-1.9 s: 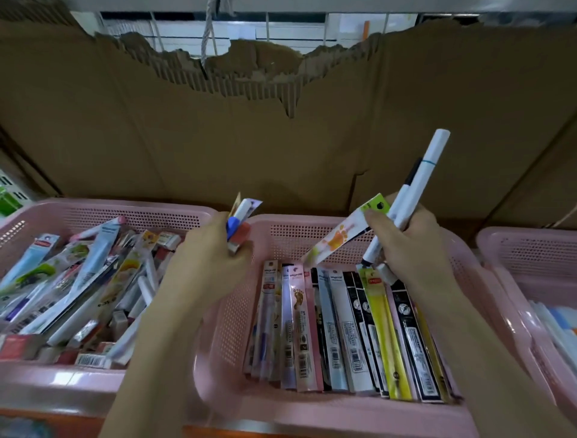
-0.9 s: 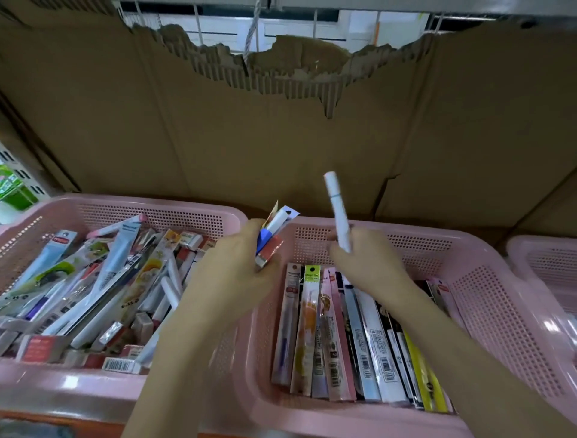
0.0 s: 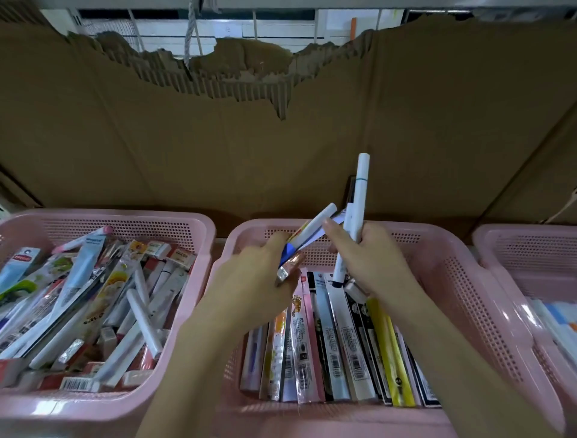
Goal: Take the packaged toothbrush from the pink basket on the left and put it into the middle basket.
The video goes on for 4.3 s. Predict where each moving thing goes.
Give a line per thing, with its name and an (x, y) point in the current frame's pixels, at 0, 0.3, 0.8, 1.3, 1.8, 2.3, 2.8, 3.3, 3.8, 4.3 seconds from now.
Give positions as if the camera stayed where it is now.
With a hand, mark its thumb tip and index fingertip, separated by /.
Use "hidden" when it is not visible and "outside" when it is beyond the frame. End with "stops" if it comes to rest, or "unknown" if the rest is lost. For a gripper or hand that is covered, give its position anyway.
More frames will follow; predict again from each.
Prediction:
lavender packet: (320, 231) (332, 223) (303, 335) (298, 338) stops
tan packet with red logo: (300, 230) (284, 229) (256, 227) (250, 223) (283, 237) (328, 263) (303, 232) (310, 216) (262, 339) (261, 310)
bunch of white markers: (353, 215) (393, 205) (321, 279) (312, 251) (344, 243) (362, 243) (381, 195) (342, 222) (266, 282) (298, 272)
white marker with red tip: (314, 224) (318, 217) hidden hidden hidden (343, 265) (360, 220) (316, 241) hidden hidden
white marker with blue cap: (288, 252) (259, 251) (241, 244) (239, 248) (267, 253) (309, 280) (236, 264) (254, 270) (169, 244) (211, 237)
eraser in red sleeve: (290, 266) (262, 266) (249, 254) (249, 255) (276, 259) (316, 291) (243, 276) (258, 282) (179, 252) (220, 246)
left hand: (298, 264)/(294, 247) (274, 265)/(270, 247) (260, 252)/(254, 247) (264, 252)/(260, 246) (289, 261)/(284, 266) (335, 299)/(328, 302) (266, 277)/(258, 278) (279, 284)/(268, 283) (196, 243)/(189, 251) (238, 239)/(230, 251)
right hand: (324, 217)/(336, 251) (357, 208)/(359, 234) (312, 301)/(323, 307) (320, 266)/(328, 261) (330, 264)/(355, 271) (320, 264)/(350, 284) (341, 205)/(360, 232) (296, 227)/(304, 250) (260, 311)/(265, 314) (294, 303)/(305, 307)

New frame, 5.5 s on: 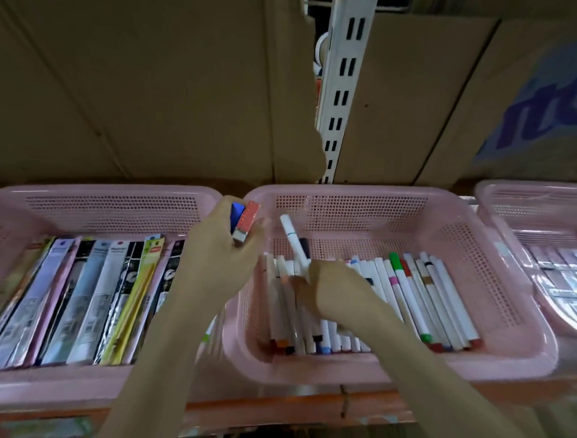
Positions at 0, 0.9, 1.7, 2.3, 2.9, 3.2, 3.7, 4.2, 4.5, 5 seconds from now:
bunch of white markers: (298, 251) (305, 268) (321, 314) (321, 314) (321, 314) (321, 314) (321, 314) hidden hidden hidden
white marker with blue cap: (236, 215) (214, 216) (313, 230) (319, 236) (339, 243) (326, 262) (322, 239) (317, 259) (314, 271) (308, 292)
eraser in red sleeve: (245, 221) (16, 211) (361, 258) (416, 280) (481, 274) (475, 273) (421, 262) (408, 286) (441, 303) outside
left hand: (262, 215)/(259, 220) (237, 217)/(232, 215) (328, 240)/(320, 237) (343, 264)/(327, 235) (338, 251)/(334, 256) (320, 273)/(312, 259) (327, 237)/(322, 255) (332, 252)/(334, 243) (342, 260)/(331, 247) (518, 238)/(516, 237)
right hand: (290, 276)/(308, 295) (292, 279)/(316, 309) (353, 212)/(349, 237) (349, 235)/(343, 236) (412, 230)/(398, 229) (407, 229)/(386, 227) (394, 232)/(373, 228) (416, 257)/(395, 246) (409, 257)/(412, 260) outside

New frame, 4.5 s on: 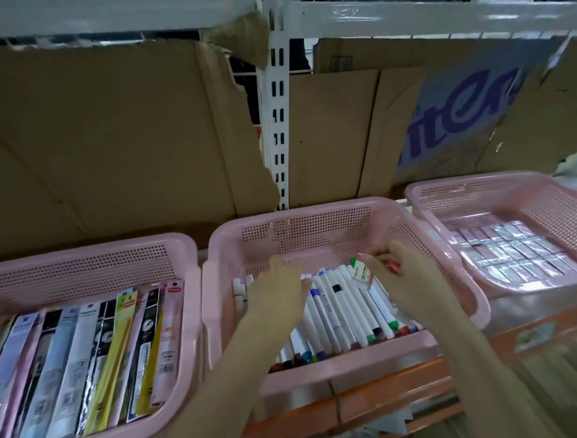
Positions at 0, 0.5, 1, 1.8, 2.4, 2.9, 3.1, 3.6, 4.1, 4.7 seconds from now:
white marker with blue cap: (288, 290) (287, 311) stops
eraser in red sleeve: (363, 271) outside outside outside outside outside outside outside (575, 179) (549, 187)
eraser in red sleeve: hidden (417, 236) (483, 250) (492, 246) (449, 215) hidden hidden hidden hidden (420, 229)
left hand: (309, 272)/(298, 263) (438, 223)/(437, 222) (490, 222)/(478, 222) (496, 248)/(503, 231) (470, 222)/(461, 212) (420, 214)/(413, 205) (422, 215)/(414, 201) unknown
right hand: (360, 255)/(363, 257) (506, 205)/(498, 209) (474, 234)/(471, 240) (534, 199)/(529, 204) (513, 221)/(497, 209) (495, 239)/(479, 223) (490, 239)/(475, 222) (485, 234)/(471, 220) (459, 216)/(447, 200) (441, 220)/(430, 202)

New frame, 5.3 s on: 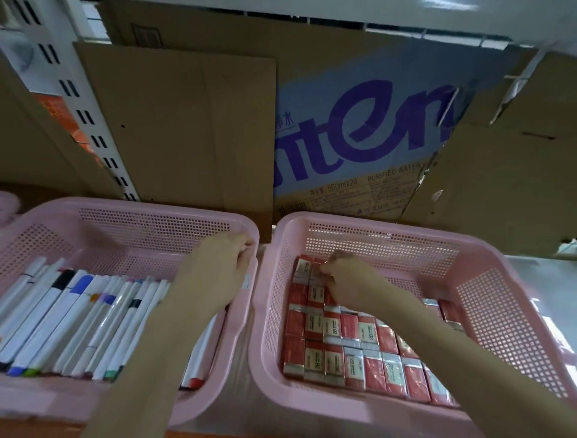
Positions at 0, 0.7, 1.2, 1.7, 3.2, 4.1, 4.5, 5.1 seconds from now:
left hand: (248, 244)/(253, 241) outside outside outside outside outside outside outside
right hand: (326, 273)/(320, 276) (4, 321)/(2, 308) outside outside outside outside outside outside

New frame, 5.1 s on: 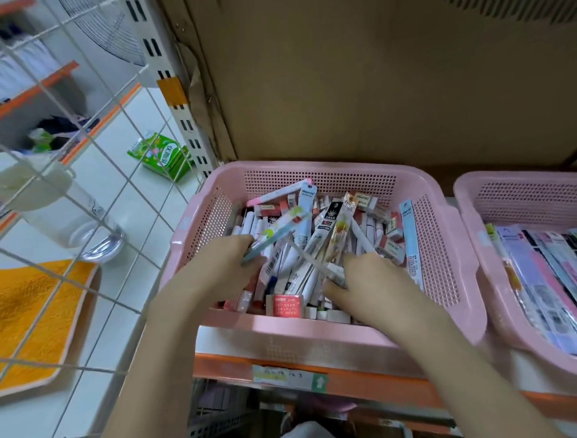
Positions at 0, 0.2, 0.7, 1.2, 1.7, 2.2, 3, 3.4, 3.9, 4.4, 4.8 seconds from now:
green and white patterned packet: (278, 228) (271, 202) (295, 213) (282, 219) (265, 181) (501, 137) outside outside outside outside outside
pink cartoon packet: hidden hidden hidden (303, 233) (283, 194) (502, 141) outside outside outside outside outside
pale translucent packet: (314, 262) (321, 266) (328, 256) (344, 233) (388, 208) (574, 192) outside stops
white marker with gray band: (335, 273) (340, 273) (365, 237) (359, 252) (477, 245) outside outside outside outside outside outside
eraser in red sleeve: hidden hidden hidden hidden (361, 251) (502, 262) outside outside outside outside outside
left hand: (260, 252)/(250, 260) (255, 226)/(255, 221) (314, 265)/(272, 244) (298, 265)/(269, 262) (279, 233)/(272, 223) (527, 206)/(508, 194) outside outside/(576, 232) outside outside outside
right hand: (317, 277)/(345, 279) (322, 289)/(348, 285) (319, 281)/(347, 260) (337, 269)/(353, 278) (356, 231)/(361, 229) outside outside outside outside outside outside

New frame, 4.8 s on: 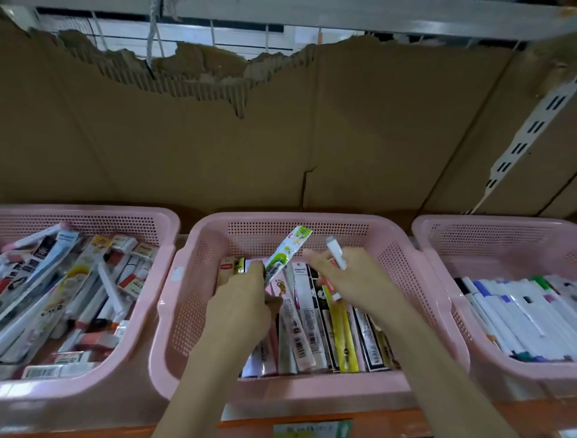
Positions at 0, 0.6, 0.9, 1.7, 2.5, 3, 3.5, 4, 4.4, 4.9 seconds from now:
green and white patterned packet: (286, 250) (341, 263) (313, 304) (313, 313) (313, 313) (313, 313) (313, 313) (313, 313) hidden hidden
white marker with green band: hidden (246, 247) (259, 256) (282, 243) (521, 261) (519, 312) (523, 318) stops
white marker with gray band: (336, 253) (372, 234) (329, 270) (432, 281) outside outside (560, 319) hidden hidden hidden
eraser in red sleeve: (332, 289) (337, 300) (339, 305) (413, 259) hidden hidden (563, 294) outside outside outside
eraser in red sleeve: hidden hidden (261, 288) hidden hidden hidden (494, 280) (491, 282) (550, 274) outside
left hand: (279, 287)/(263, 276) (256, 277)/(244, 261) (280, 284)/(261, 275) (302, 270)/(291, 264) (525, 275)/(516, 283) (510, 299)/(486, 298) (520, 263)/(501, 275) (511, 265)/(511, 273) (544, 272)/(576, 257) outside
right hand: (303, 248)/(319, 276) (345, 242)/(359, 263) (311, 282)/(327, 292) (392, 254)/(394, 249) outside (570, 277)/outside (541, 284)/(552, 300) (508, 307)/(547, 334) outside outside

